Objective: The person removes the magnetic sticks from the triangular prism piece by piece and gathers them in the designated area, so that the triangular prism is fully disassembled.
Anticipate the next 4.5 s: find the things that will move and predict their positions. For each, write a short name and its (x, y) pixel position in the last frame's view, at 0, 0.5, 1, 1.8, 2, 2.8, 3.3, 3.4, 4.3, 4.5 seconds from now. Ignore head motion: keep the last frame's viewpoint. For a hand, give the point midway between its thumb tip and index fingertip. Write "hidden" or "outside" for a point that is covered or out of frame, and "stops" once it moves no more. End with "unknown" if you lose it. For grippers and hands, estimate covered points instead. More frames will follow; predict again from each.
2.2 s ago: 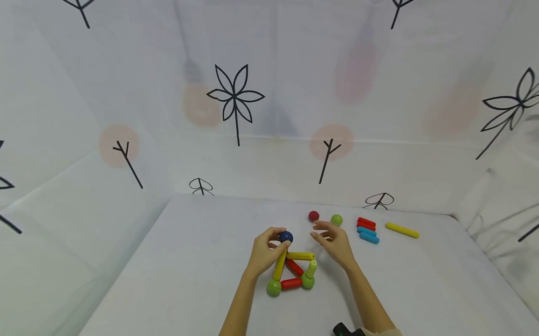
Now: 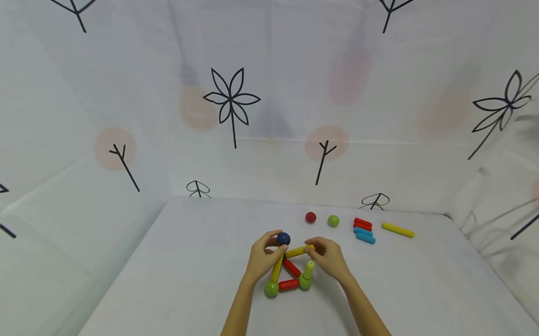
long yellow magnetic stick: (299, 251) (300, 250) (301, 249) (303, 249) (306, 247) (335, 244) (379, 244) (385, 243) (397, 237) (398, 237)
right hand: (313, 248) (312, 249) (314, 246) (320, 243) (323, 242) (355, 242) (395, 244) (403, 244) (417, 240) unknown

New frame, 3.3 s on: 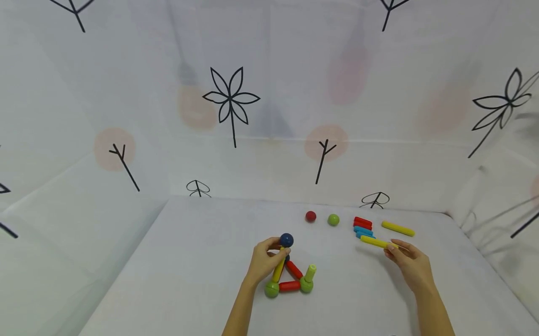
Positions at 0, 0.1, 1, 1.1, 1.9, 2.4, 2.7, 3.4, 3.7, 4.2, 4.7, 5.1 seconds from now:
long yellow magnetic stick: (379, 243) (385, 242) (397, 236) stops
short light green magnetic stick: (311, 273) (311, 273) (311, 273) (311, 273) (311, 273) (311, 273) (311, 273) (308, 266) (305, 262) (302, 257) stops
dark blue magnetic ball: (286, 240) (286, 240) (286, 240) (286, 240) (286, 240) (287, 240) (286, 240) (292, 231) (288, 225) (283, 219) stops
short red magnetic stick: hidden hidden hidden hidden hidden hidden hidden (290, 242) (287, 235) (282, 229) stops
long yellow magnetic stick: (280, 266) (279, 266) (279, 266) (279, 266) (279, 266) (279, 266) (279, 265) (282, 249) (276, 244) (272, 237) stops
triangular magnetic stick-and-ball frame: (288, 277) (288, 277) (288, 277) (287, 277) (288, 278) (288, 277) (287, 277) (287, 266) (283, 258) (278, 252) (277, 252) (276, 249)
left hand: (294, 246) (295, 246) (295, 246) (295, 246) (293, 246) (290, 247) (290, 253) (293, 249) (289, 246) (292, 259) (297, 264) (295, 263)
right hand: (396, 243) (403, 243) (417, 239) unknown

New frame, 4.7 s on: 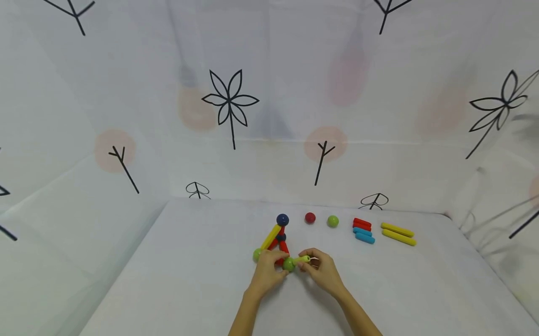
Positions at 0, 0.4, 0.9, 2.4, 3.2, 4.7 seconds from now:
short light green magnetic stick: (301, 260) (298, 261) (299, 261) (363, 249) (362, 242) (362, 242)
dark blue magnetic ball: (282, 220) (282, 219) (282, 219) (282, 219) (282, 219) (295, 232)
short red magnetic stick: (281, 231) (282, 229) (282, 229) (282, 229) (282, 229) (294, 242)
right hand: (306, 262) (304, 262) (307, 261) (375, 250) (378, 247) (331, 237)

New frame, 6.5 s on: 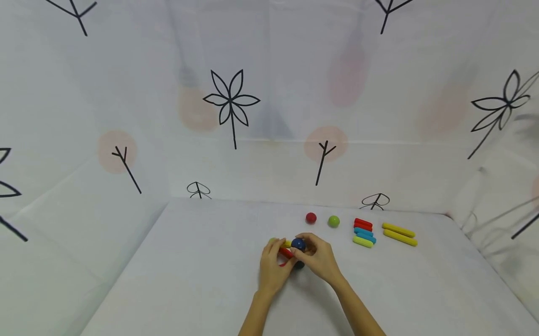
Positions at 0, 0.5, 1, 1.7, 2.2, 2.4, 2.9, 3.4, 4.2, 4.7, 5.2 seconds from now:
dark blue magnetic ball: (298, 245) (300, 244) (317, 244) (325, 235) (323, 231) (321, 230) stops
short red magnetic stick: hidden (296, 255) (296, 253) (296, 253) (296, 253) (296, 253) (296, 253) (296, 253) (296, 253) (297, 253) (309, 256)
left hand: (299, 249) (298, 249) (291, 256) (284, 264) stops
right hand: (302, 246) (304, 244) (322, 242) (333, 233) (331, 231) (330, 230) (328, 227) (331, 231) (303, 246) (301, 253) (315, 257)

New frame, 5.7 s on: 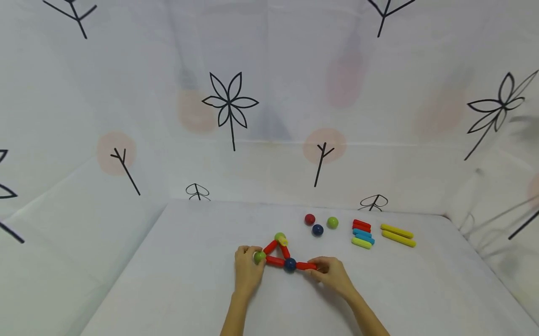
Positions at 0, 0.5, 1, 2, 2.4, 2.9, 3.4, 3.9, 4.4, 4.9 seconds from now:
short red magnetic stick: (306, 266) (301, 263) (300, 263) (303, 263) (326, 261) (355, 257) (361, 255) (363, 251) stops
left hand: (271, 258) (285, 260) (291, 262) stops
right hand: (315, 269) (308, 266) (308, 266) (312, 265) (336, 263) (365, 258) (374, 257) (377, 254) stops

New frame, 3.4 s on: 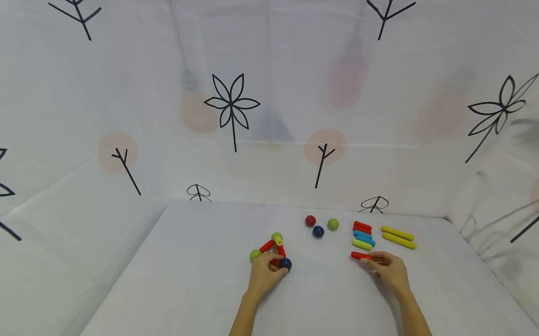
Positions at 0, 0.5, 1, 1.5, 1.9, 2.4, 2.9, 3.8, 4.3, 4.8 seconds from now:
long yellow magnetic stick: (279, 241) (279, 241) (279, 241) (279, 241) (279, 241) (287, 245) (291, 249) (303, 248) (318, 252) (306, 256)
triangular magnetic stick-and-ball frame: (273, 253) (273, 253) (273, 253) (273, 253) (273, 253) (279, 256) (284, 258) (287, 257) (282, 254) (269, 251)
left hand: (293, 266) (293, 266) (293, 266) (293, 266) (293, 266) (298, 272) (298, 274) (295, 273) (286, 265) (283, 257)
right hand: (375, 258) (378, 255) (379, 253) (379, 254) (380, 255) (354, 251) (313, 251) (307, 253) (317, 254) (318, 256)

